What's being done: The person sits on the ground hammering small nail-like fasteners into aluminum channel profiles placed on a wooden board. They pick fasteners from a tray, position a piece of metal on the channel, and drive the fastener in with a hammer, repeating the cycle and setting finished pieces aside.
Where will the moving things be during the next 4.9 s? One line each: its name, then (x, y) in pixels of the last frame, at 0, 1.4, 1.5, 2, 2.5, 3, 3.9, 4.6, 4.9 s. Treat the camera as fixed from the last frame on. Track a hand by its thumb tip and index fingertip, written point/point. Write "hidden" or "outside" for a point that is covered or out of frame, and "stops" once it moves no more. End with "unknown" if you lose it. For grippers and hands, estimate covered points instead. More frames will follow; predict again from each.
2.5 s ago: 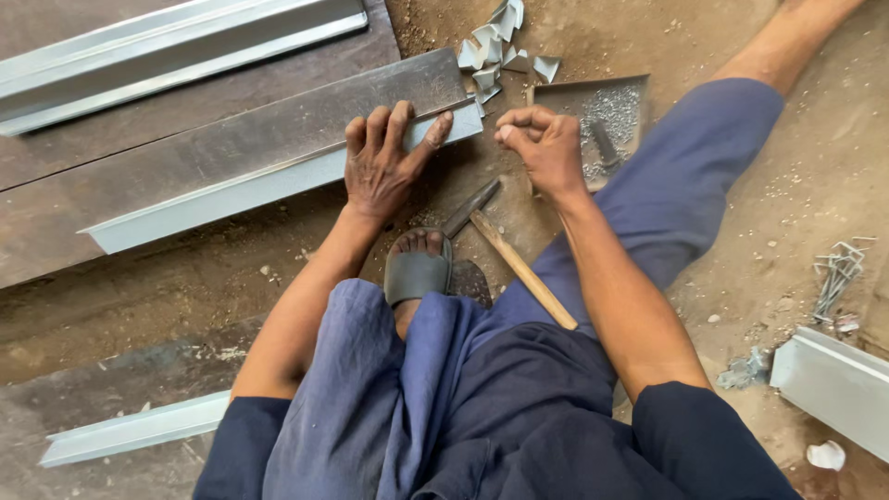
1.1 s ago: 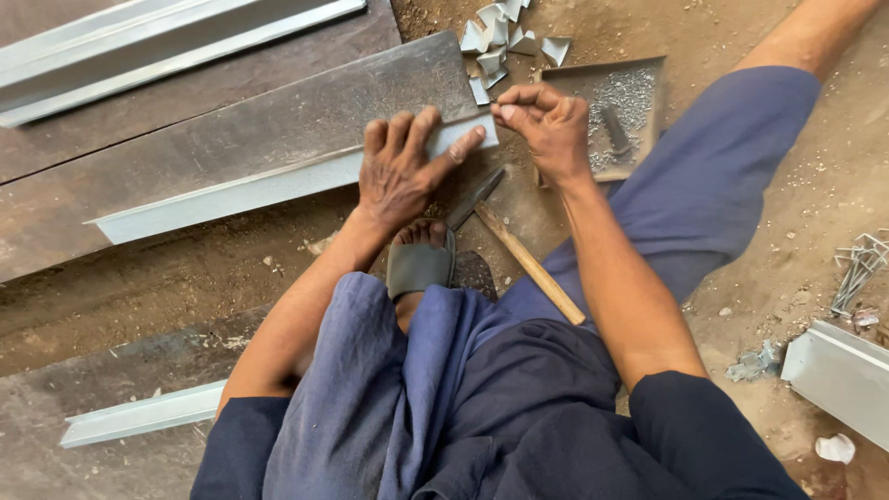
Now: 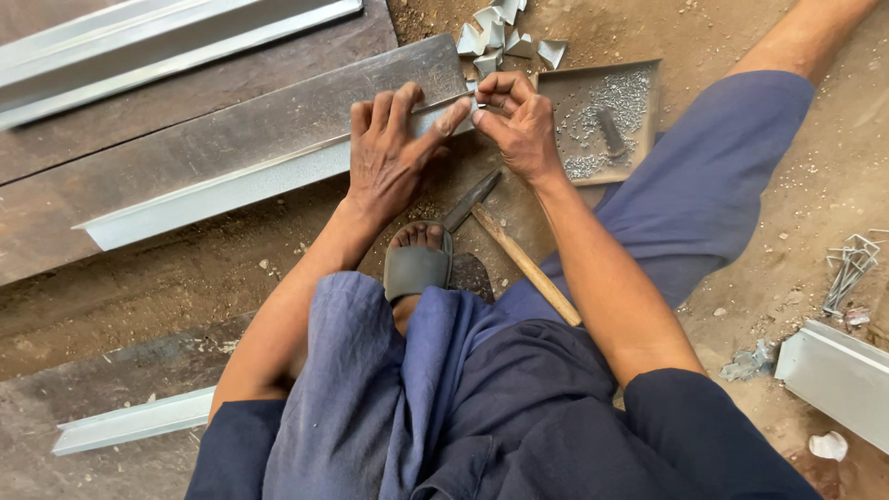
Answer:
wooden-handled hammer: (510, 247) (553, 159) (550, 159) (533, 170) (529, 157) (522, 141) (596, 170) (555, 190) (538, 143)
folded metal channel: (282, 176) (275, 172) (273, 173) (272, 174) (272, 172) (273, 172) (274, 174) (286, 178) (252, 170)
left hand: (435, 139)/(467, 91) (466, 134)/(488, 77) (469, 134)/(490, 75) (468, 136)/(495, 71) (468, 134)/(492, 66) (467, 133)/(490, 62) (469, 130)/(491, 62) (436, 124)/(459, 94) (421, 97)/(408, 55)
right hand: (468, 107)/(474, 75) (566, 182)/(548, 221) (556, 192)/(542, 223) (542, 193)/(540, 211) (544, 198)/(542, 218) (541, 182)/(533, 211) (558, 195)/(556, 217) (556, 211)/(549, 244) (545, 186)/(532, 220)

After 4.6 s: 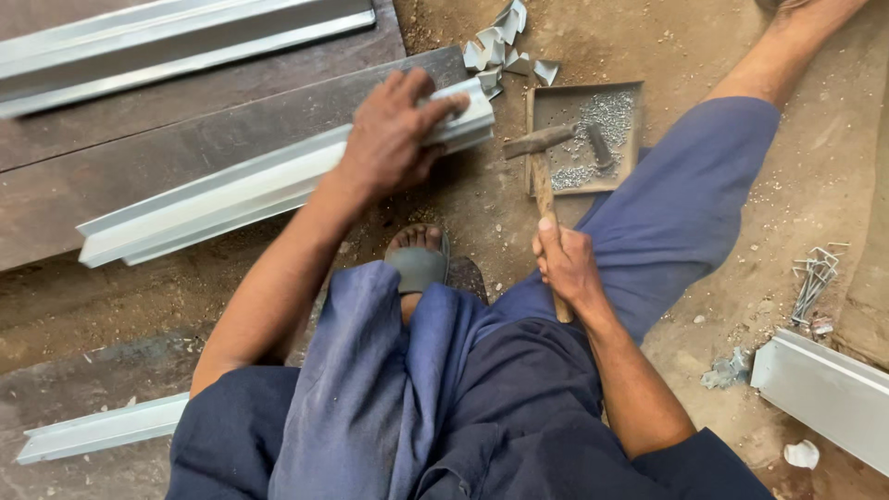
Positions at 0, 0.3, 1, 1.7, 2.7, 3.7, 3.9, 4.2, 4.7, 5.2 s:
wooden-handled hammer: (545, 199) (533, 149) (503, 122) (501, 216) (512, 244) stops
folded metal channel: (289, 174) (259, 162) (253, 160) (256, 141) (274, 146) (259, 143) stops
small bent metal corner piece: hidden hidden hidden hidden (481, 100) (482, 106) (512, 139) (518, 179) (498, 173) (493, 188)
left hand: (435, 133)/(458, 105) (426, 103)/(414, 65) (391, 46)/(389, 43) (329, 148)/(329, 68) (225, 212)/(277, 227) (399, 141)/(392, 136) (458, 163)/(462, 146) (499, 188)/(500, 192) (478, 181)/(472, 168) (500, 188)/(499, 143)
right hand: (545, 219)/(537, 252) (538, 189)/(524, 223) (510, 169)/(512, 186) (487, 226)/(507, 214) (410, 111)/(405, 139) (487, 83)/(487, 94) (518, 125)/(514, 128) (515, 188)/(509, 172) (489, 189)/(504, 155) (490, 205)/(492, 176)

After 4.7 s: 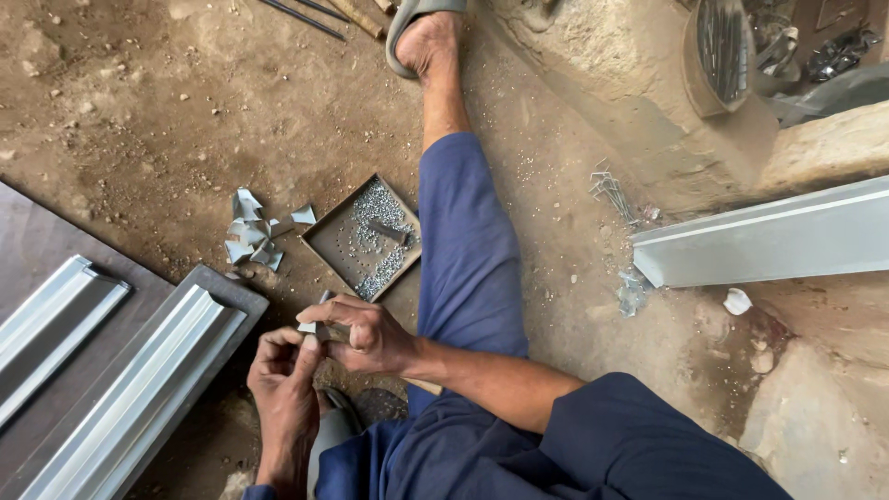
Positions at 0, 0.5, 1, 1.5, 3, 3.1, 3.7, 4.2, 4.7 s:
wooden-handled hammer: (410, 376) (410, 376) (410, 376) (410, 376) (410, 376) (410, 376) (410, 376) (350, 283) (343, 264)
folded metal channel: (132, 399) (132, 399) (132, 399) (86, 461) (85, 448) (79, 452) (66, 468) (62, 471) (58, 472)
small bent metal corner piece: (311, 328) (313, 344) (307, 343) (253, 270) (247, 277) stops
left hand: (309, 340)/(299, 333) (321, 338)/(299, 304) (314, 335)/(283, 303) (238, 325)/(204, 311) (245, 308)/(206, 294) (244, 309)/(206, 295) (264, 286)/(232, 271) stops
right hand: (317, 343)/(302, 315) (330, 352)/(308, 334) (327, 352)/(303, 334) (257, 283)/(247, 267) (235, 289)/(216, 283) (233, 285)/(234, 287) (323, 285)/(316, 265) (364, 314)/(389, 334) (361, 277)/(365, 314)

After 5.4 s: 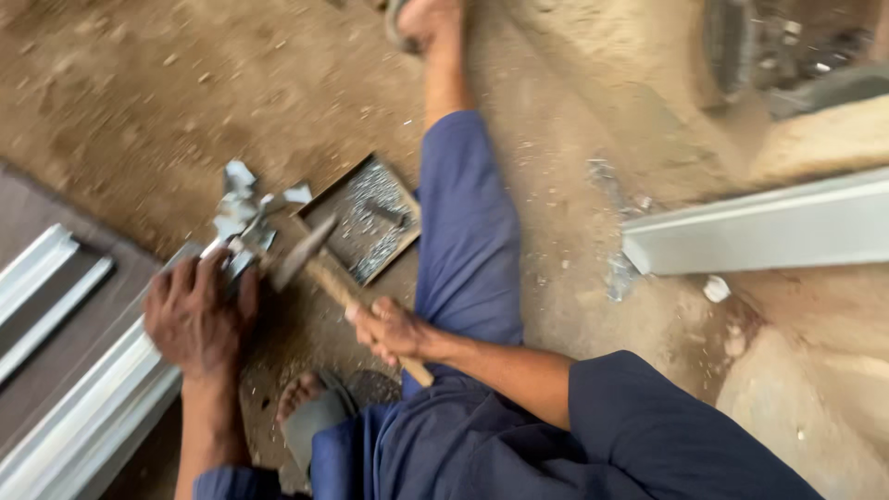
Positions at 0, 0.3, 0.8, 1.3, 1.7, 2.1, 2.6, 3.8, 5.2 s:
wooden-handled hammer: (347, 293) (360, 336) (357, 335) (351, 315) (313, 259) (317, 253) (324, 250) (314, 263) (307, 266)
folded metal channel: (104, 396) (105, 391) (83, 413) (55, 437) (55, 442) (53, 437) (54, 434) (61, 440) (55, 446)
right hand: (344, 312)/(358, 333) (318, 333)/(351, 325) (217, 253)/(204, 243) (350, 323)/(363, 329) (333, 273)/(353, 305) (336, 261)/(351, 299) (345, 258)/(350, 292) (331, 278)/(353, 308) (320, 281)/(353, 307)

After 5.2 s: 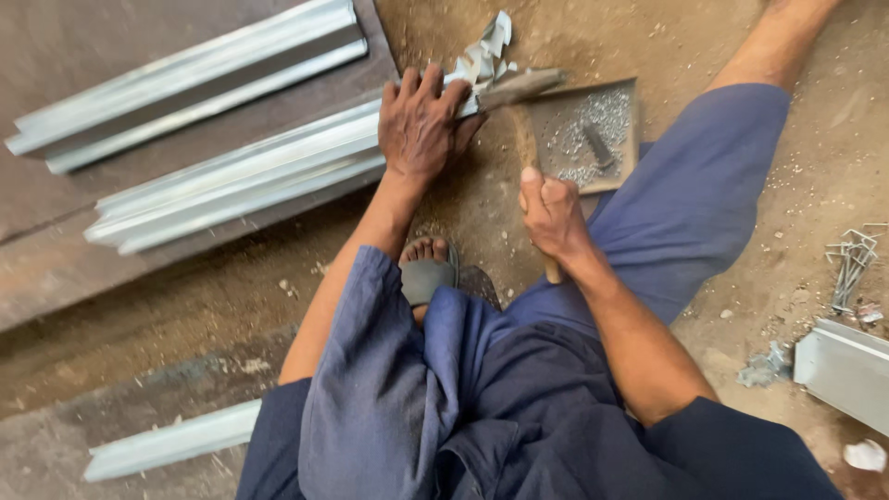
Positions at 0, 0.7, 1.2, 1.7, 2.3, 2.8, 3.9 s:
wooden-handled hammer: (528, 153) (545, 150) (550, 157) (508, 236) (528, 154) (524, 162) (494, 234)
folded metal channel: (278, 171) (285, 165) (274, 163) (301, 161) (295, 163) (286, 163) (274, 167)
left hand: (481, 119)/(462, 90) (474, 127)/(458, 95) (461, 129)/(447, 91) (464, 104)/(467, 73) (458, 105)/(457, 65) (453, 103)/(460, 63) (475, 88)/(475, 63)
right hand: (528, 174)/(532, 215) (548, 156)/(536, 195) (558, 156)/(545, 193) (503, 228)/(506, 248) (527, 152)/(529, 192) (527, 164)/(527, 194) (550, 128)/(551, 139)

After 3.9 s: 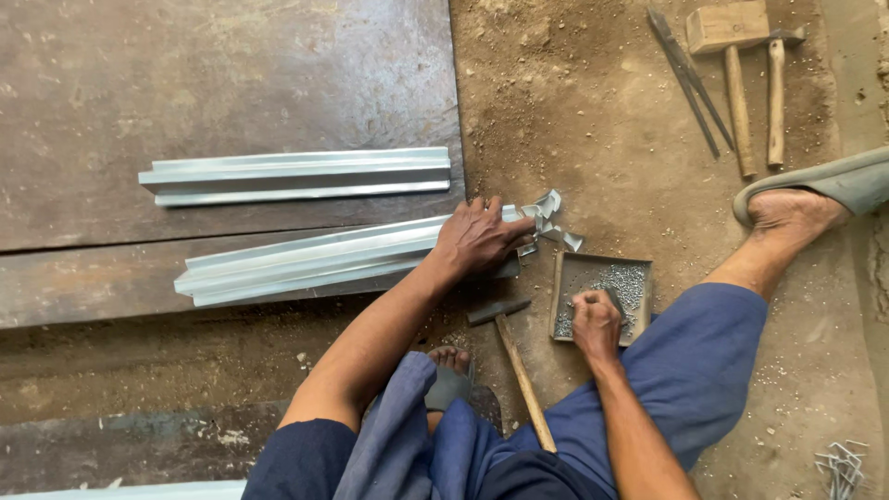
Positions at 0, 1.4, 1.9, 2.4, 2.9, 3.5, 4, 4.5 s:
wooden-handled hammer: (517, 364) (517, 364) (546, 368) (551, 283) (549, 276) (603, 282) (659, 388) (565, 364)
folded metal channel: (347, 256) (353, 238) (345, 243) (343, 243) (343, 242) (344, 240) (344, 240) (343, 232)
left hand: (530, 241)/(532, 224) (531, 212)/(526, 231) (532, 220)/(527, 227) (538, 213)/(528, 219) (537, 217)/(531, 226) (539, 213)/(533, 228) (536, 209)/(531, 230) (507, 248)/(503, 215)
right hand: (576, 286)/(575, 296) (520, 257)/(525, 251) (545, 379)/(541, 392) (557, 315)/(552, 341) (554, 316)/(546, 343) (594, 342)/(568, 349) (574, 360)/(567, 363) (551, 388)/(561, 414)

